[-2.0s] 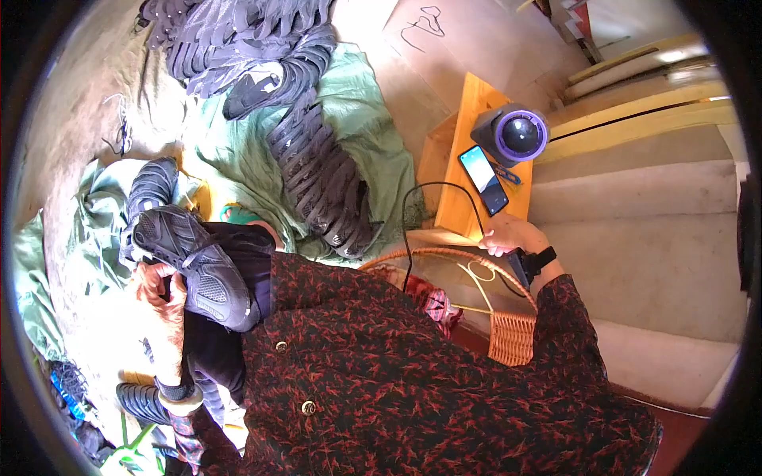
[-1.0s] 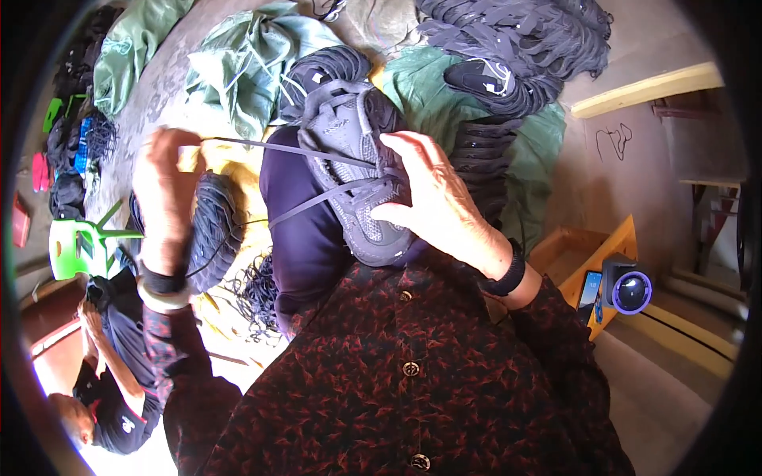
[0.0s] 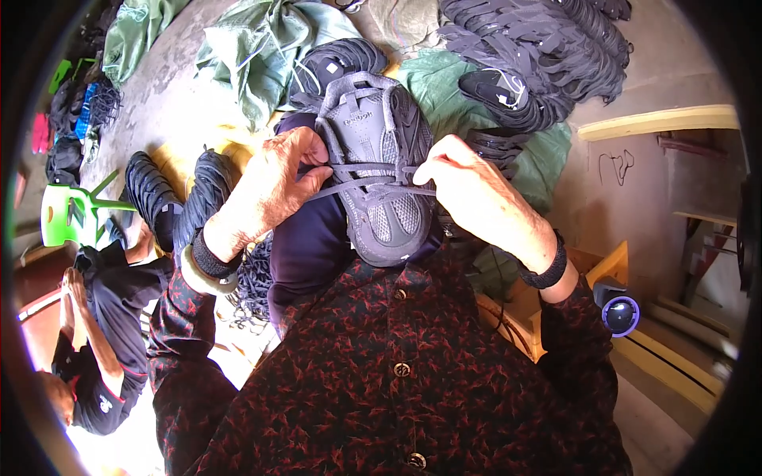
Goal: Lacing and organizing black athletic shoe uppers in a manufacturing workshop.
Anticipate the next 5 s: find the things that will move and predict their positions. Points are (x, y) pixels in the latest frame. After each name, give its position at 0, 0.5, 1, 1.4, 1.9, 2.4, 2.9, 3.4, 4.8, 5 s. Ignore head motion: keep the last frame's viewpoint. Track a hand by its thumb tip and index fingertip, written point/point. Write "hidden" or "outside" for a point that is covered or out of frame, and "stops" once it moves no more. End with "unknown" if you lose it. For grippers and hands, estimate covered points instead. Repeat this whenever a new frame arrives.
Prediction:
black athletic shoe upper: (379, 169) (372, 169) (373, 166) (375, 167) (373, 166) (374, 166) (371, 165) (370, 167) (353, 175) (366, 169)
black flat shoelace: (379, 180) (372, 182) (376, 179) (378, 181) (376, 180) (370, 184) (361, 184) (369, 184) (328, 176) (351, 177)
left hand: (326, 174)/(319, 159) (322, 174)/(321, 169) (344, 174)/(338, 178) (345, 176)/(341, 178) (345, 178)/(343, 179) (273, 184)/(275, 189) (192, 145)/(198, 156) (312, 185)/(311, 176) (249, 268)/(244, 261) (239, 269)/(238, 264)
right hand: (441, 184)/(428, 177) (442, 177)/(432, 163) (434, 142)/(421, 144) (441, 207)/(436, 198) (446, 142)/(441, 129) (419, 169)/(414, 156) (404, 174)/(393, 166) (404, 168)/(400, 150) (335, 151)/(343, 151) (421, 116)/(428, 120)

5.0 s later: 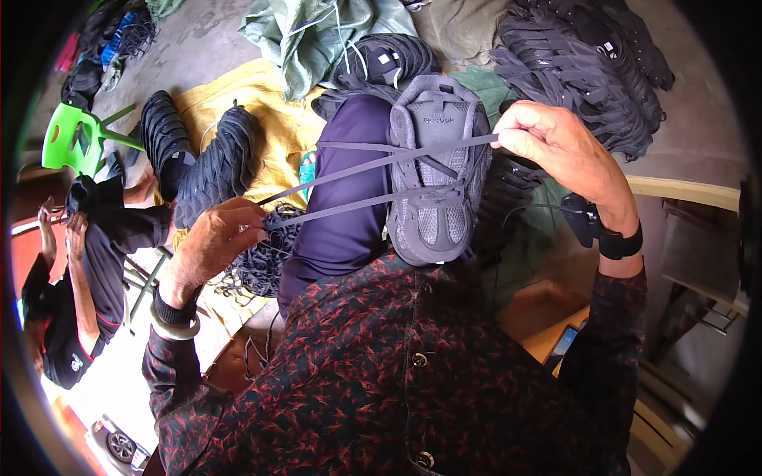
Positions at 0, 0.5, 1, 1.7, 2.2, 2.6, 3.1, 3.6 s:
black flat shoelace: (417, 173) (418, 181) (423, 175) (423, 184) (422, 197) (422, 198) (419, 196) (437, 181)
left hand: (261, 236)/(260, 231) (261, 234)/(266, 221) (409, 186)/(412, 184) (403, 182)/(399, 177) (408, 197)/(405, 202) (411, 196)/(400, 198) (414, 192)/(394, 195) (398, 184)/(388, 180)
right hand: (503, 137)/(503, 141) (475, 169)/(475, 167) (447, 167)/(453, 166) (444, 182)/(448, 180) (442, 186)/(447, 185) (442, 185)/(440, 182) (438, 183)/(439, 179) (564, 105)/(562, 103)

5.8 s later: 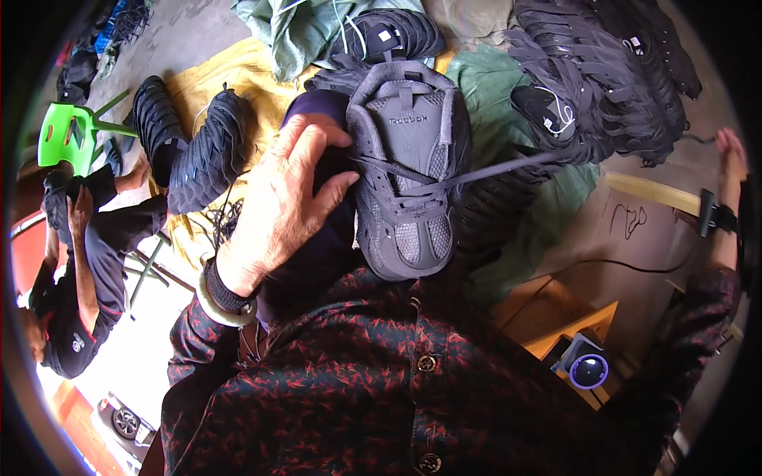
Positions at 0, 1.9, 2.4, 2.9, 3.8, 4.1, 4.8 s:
black athletic shoe upper: (407, 170) (422, 175) stops
black flat shoelace: hidden (424, 198) (411, 180) (409, 180) (420, 183) (415, 184) (409, 185)
left hand: (349, 179)/(344, 147) (427, 169)/(433, 159) (180, 106)/(177, 98) (216, 133)/(224, 119) (383, 176)/(370, 173) (335, 170)/(335, 172) (153, 132)/(159, 137)

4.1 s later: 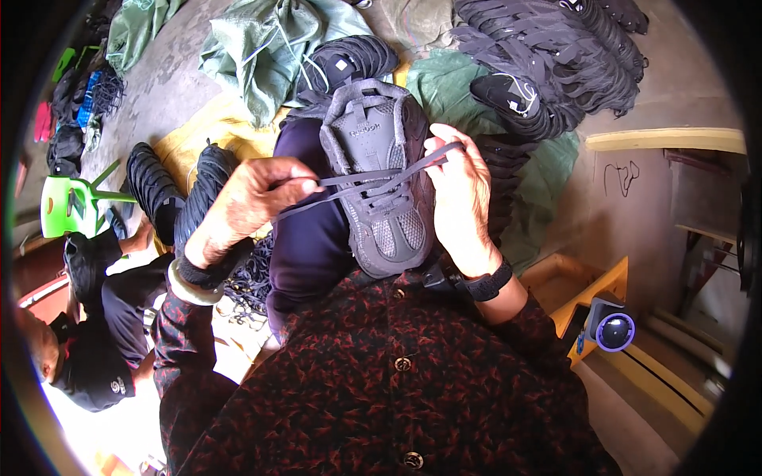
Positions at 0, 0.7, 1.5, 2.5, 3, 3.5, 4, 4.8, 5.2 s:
black flat shoelace: (381, 184) (374, 186) (381, 183) (358, 189) (375, 184) (367, 185) (371, 194) (378, 200) (376, 199)
left hand: (309, 188)/(311, 191) (152, 184)/(158, 189) (343, 195)/(336, 192) (267, 256)/(255, 252) (242, 257)/(240, 251) (359, 184)/(364, 167) (355, 201)/(352, 199) (365, 193)/(354, 196) (362, 195)/(349, 190)
right hand: (453, 141)/(436, 127) (415, 175)/(403, 163) (410, 157)/(406, 146) (372, 141)/(368, 139) (423, 147)/(421, 148) (374, 171)/(375, 164) (387, 184)/(399, 177) (377, 179)/(383, 178) (378, 179)/(383, 177)

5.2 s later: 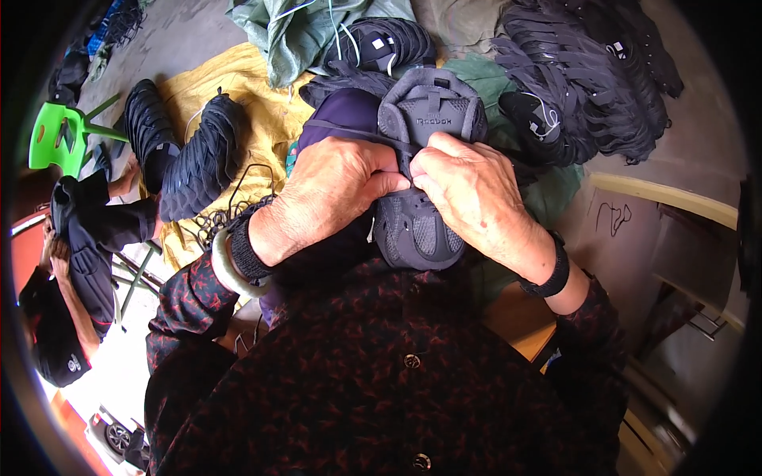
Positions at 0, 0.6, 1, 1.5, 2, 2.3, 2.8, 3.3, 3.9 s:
black flat shoelace: (416, 194) (428, 182) (426, 183) (421, 179) (416, 186) (412, 180) (423, 172) (439, 178) (437, 188)
left hand: (401, 186)/(386, 177) (377, 193)/(372, 176) (374, 205)/(369, 205) (365, 221)/(370, 200) (384, 182)/(395, 140) (364, 165)/(357, 146) (279, 163)/(276, 161) (429, 143)/(442, 134) (442, 162)/(447, 156)
right hand: (425, 175)/(430, 174) (548, 115)/(528, 111) (507, 118)/(498, 88) (672, 115)/(667, 109) (720, 137)/(716, 130) (623, 113)/(617, 107) (481, 168)/(482, 168) (484, 172)/(492, 175) (469, 173)/(483, 179)

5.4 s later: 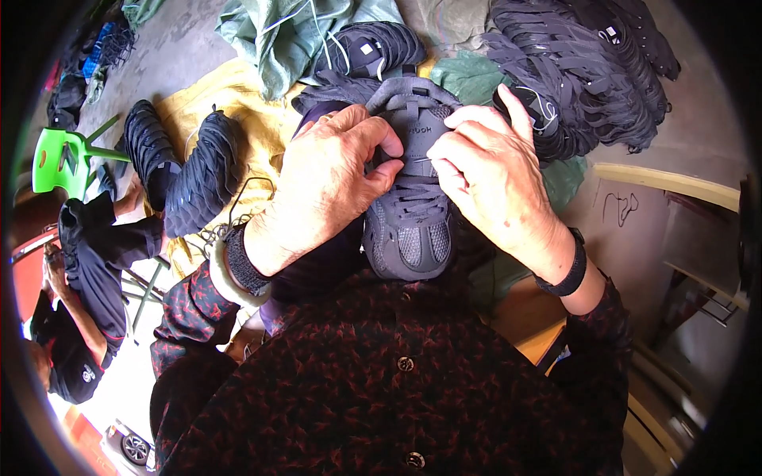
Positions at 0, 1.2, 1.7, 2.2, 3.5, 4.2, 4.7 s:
left hand: (390, 167)/(391, 152) (406, 172)/(402, 154) (405, 172)/(402, 154) (403, 163)/(398, 148) (351, 169)/(353, 148) (358, 170)/(349, 173) (257, 167)/(265, 162)
right hand: (446, 163)/(444, 157) (452, 165)/(454, 164) (446, 162)/(440, 149) (438, 155)/(439, 146) (448, 190)/(454, 180) (479, 163)/(477, 149) (450, 173)/(453, 160)

